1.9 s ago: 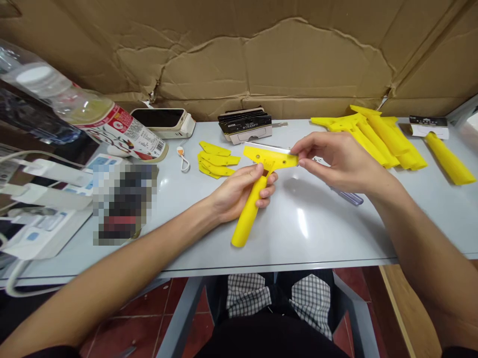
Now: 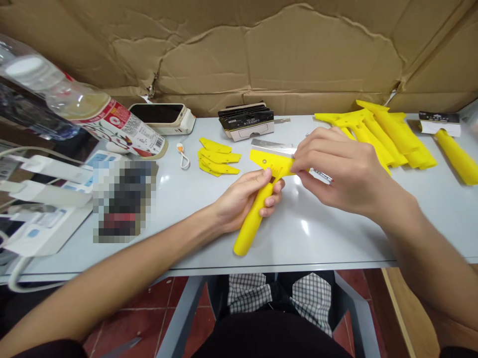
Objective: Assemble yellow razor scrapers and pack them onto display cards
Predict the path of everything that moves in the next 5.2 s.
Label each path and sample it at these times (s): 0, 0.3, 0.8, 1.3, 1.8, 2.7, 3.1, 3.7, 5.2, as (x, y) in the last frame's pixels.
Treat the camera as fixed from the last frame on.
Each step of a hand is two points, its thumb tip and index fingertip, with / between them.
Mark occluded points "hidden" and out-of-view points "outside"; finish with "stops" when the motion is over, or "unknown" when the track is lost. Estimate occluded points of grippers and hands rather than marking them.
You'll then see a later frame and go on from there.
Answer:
yellow scraper handle: (258, 206) (256, 206) (257, 206) (256, 205) (255, 206) (257, 202) (255, 198) (245, 188) (244, 217)
steel razor blade: (273, 152) (272, 153) (272, 152) (280, 153) (280, 154) (279, 150) (276, 147) (269, 136) (274, 169)
yellow clamp plate: (273, 162) (274, 162) (274, 162) (275, 162) (274, 163) (274, 160) (272, 159) (268, 152) (281, 169)
left hand: (279, 169)/(280, 183) (279, 170)/(280, 182) (279, 169)/(279, 179) (279, 168)/(278, 180) (280, 169)/(280, 180) (279, 167)/(281, 176) (276, 164)/(277, 176) (270, 158)/(261, 177) (263, 198)/(266, 183)
right hand: (300, 168)/(290, 181) (300, 167)/(290, 171) (296, 169)/(287, 156) (286, 168)/(291, 151) (282, 170)/(291, 156) (283, 169)/(292, 154) (281, 165)/(291, 155) (297, 152)/(294, 160) (290, 178)/(288, 182)

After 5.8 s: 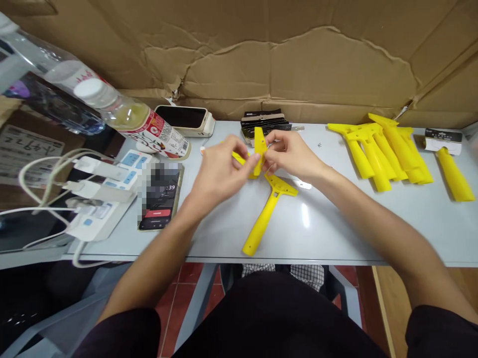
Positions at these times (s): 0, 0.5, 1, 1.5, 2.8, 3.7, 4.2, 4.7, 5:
yellow scraper handle: (265, 214) (265, 214) (266, 216) (267, 209) (282, 208) stops
steel razor blade: (297, 181) (291, 182) (294, 160) (287, 160) (296, 162) (296, 162) (284, 161) (290, 161) (306, 154)
yellow clamp plate: (259, 149) (245, 157) stops
left hand: (262, 159)/(250, 158) (240, 157)/(244, 155) (272, 202)/(266, 191) (274, 209)/(272, 191) (248, 158)/(264, 156) (259, 164)/(268, 160) (287, 194)/(284, 194) (285, 189)/(280, 191) (292, 181)/(281, 161)
right hand: (261, 160)/(263, 150) (303, 186)/(297, 189) (306, 176)/(302, 183) (304, 160)/(294, 166) (363, 172)/(349, 167) (341, 177)/(327, 174) (295, 162)/(288, 158) (309, 154)/(301, 157) (314, 162)/(314, 166)

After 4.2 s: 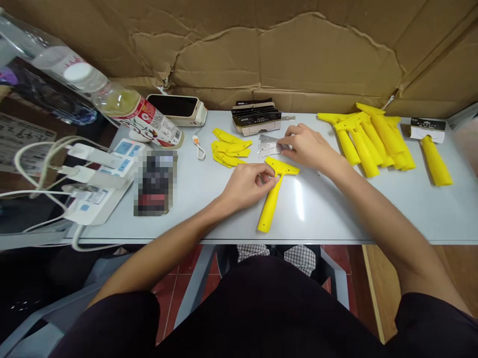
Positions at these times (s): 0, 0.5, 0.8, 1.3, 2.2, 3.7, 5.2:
yellow scraper handle: (273, 194) (273, 194) (272, 193) (264, 202) (267, 195) (270, 197) (272, 199)
steel razor blade: (275, 149) (280, 149) (294, 140) (304, 143) (293, 151) (278, 160) (280, 162)
left hand: (276, 180)/(274, 180) (275, 175)/(271, 177) (282, 168)/(272, 150) (280, 183)/(271, 165) (284, 168)/(283, 170) (286, 170)/(285, 170) (291, 174)/(288, 174)
right hand: (285, 150)/(279, 147) (297, 141)/(291, 145) (302, 148)/(302, 152) (302, 153)/(309, 155) (293, 160)/(303, 163) (281, 169)/(283, 164) (286, 171)/(285, 168)

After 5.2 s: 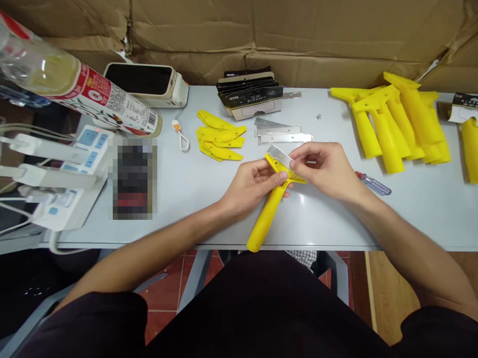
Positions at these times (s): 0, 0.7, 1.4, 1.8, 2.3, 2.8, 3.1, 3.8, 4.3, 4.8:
yellow scraper handle: (271, 204) (278, 211) (280, 200) (291, 198) (290, 195) (291, 194) (291, 194) (289, 199) (289, 198) (288, 202)
steel razor blade: (282, 157) (280, 164) (280, 155) (285, 152) (285, 150) (286, 148) (285, 149) (291, 152) (290, 145) (296, 150)
yellow clamp plate: (231, 134) (231, 134) (231, 134) (231, 134) (231, 134) (228, 135) (246, 136) (266, 153) (273, 153) (270, 151)
left hand: (295, 175)/(292, 172) (283, 163)/(274, 172) (271, 153)/(267, 158) (271, 158)/(268, 148) (222, 123)/(221, 117) (228, 145)/(225, 140) (245, 153)/(237, 149) (275, 154)/(260, 123) (277, 155)/(267, 142) (262, 145)/(260, 147)
right hand: (289, 168)/(287, 164) (288, 174)/(285, 171) (297, 164)/(304, 152) (300, 157)/(309, 144) (301, 155)/(311, 144) (302, 153)/(312, 142) (302, 154)/(311, 142) (301, 157)/(308, 145) (302, 154)/(313, 141) (304, 155)/(312, 142)

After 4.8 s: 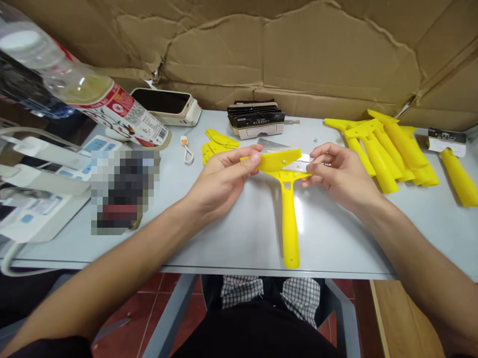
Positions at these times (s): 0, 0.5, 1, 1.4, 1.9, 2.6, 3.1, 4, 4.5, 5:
yellow scraper handle: (289, 216) (286, 219) (287, 223) (278, 223) (289, 219) (290, 218) (289, 215) (287, 215) (297, 229) (295, 230)
steel razor blade: (297, 166) (287, 166) (286, 167) (279, 167) (287, 166) (286, 165) (286, 165) (288, 166) (281, 173) (280, 175)
yellow clamp plate: (273, 160) (282, 177) (282, 181) (276, 181) (284, 177) (285, 176) (286, 175) (287, 175) (290, 185) (289, 186)
small silver screw: hidden hidden hidden hidden hidden hidden hidden (326, 164) (286, 184) (281, 182)
left hand: (266, 156)/(263, 160) (278, 169)/(274, 171) (281, 177)/(270, 164) (276, 177)/(263, 158) (274, 168)/(268, 164) (271, 170)/(272, 170) (270, 170)/(267, 176) (270, 169)/(266, 176) (279, 179)/(278, 189) (278, 180)/(278, 189)
right hand: (304, 170)/(311, 159) (300, 173)/(308, 161) (299, 176)/(306, 163) (302, 166)/(296, 170) (298, 175)/(305, 162) (296, 178)/(308, 161) (301, 167)/(309, 162) (334, 165)/(327, 168) (292, 185)/(288, 189) (288, 181)/(282, 184)

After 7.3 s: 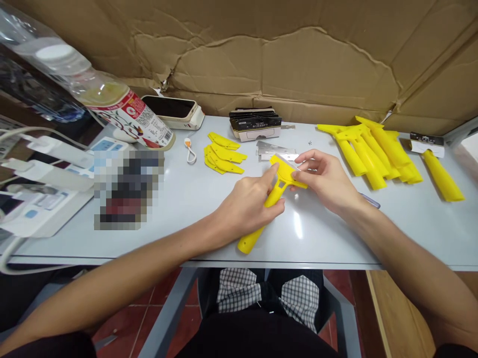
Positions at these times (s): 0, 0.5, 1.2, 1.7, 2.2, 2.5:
yellow scraper handle: (267, 207) (262, 209) (251, 211) stops
left hand: (279, 200)/(282, 170) (281, 198)/(284, 170) (281, 198)/(285, 180) (281, 196)/(273, 194) stops
right hand: (289, 178)/(296, 164) (286, 175)/(296, 165) (308, 139)/(308, 155) (328, 159)/(316, 158) (322, 164)/(315, 167) (322, 165)/(316, 167)

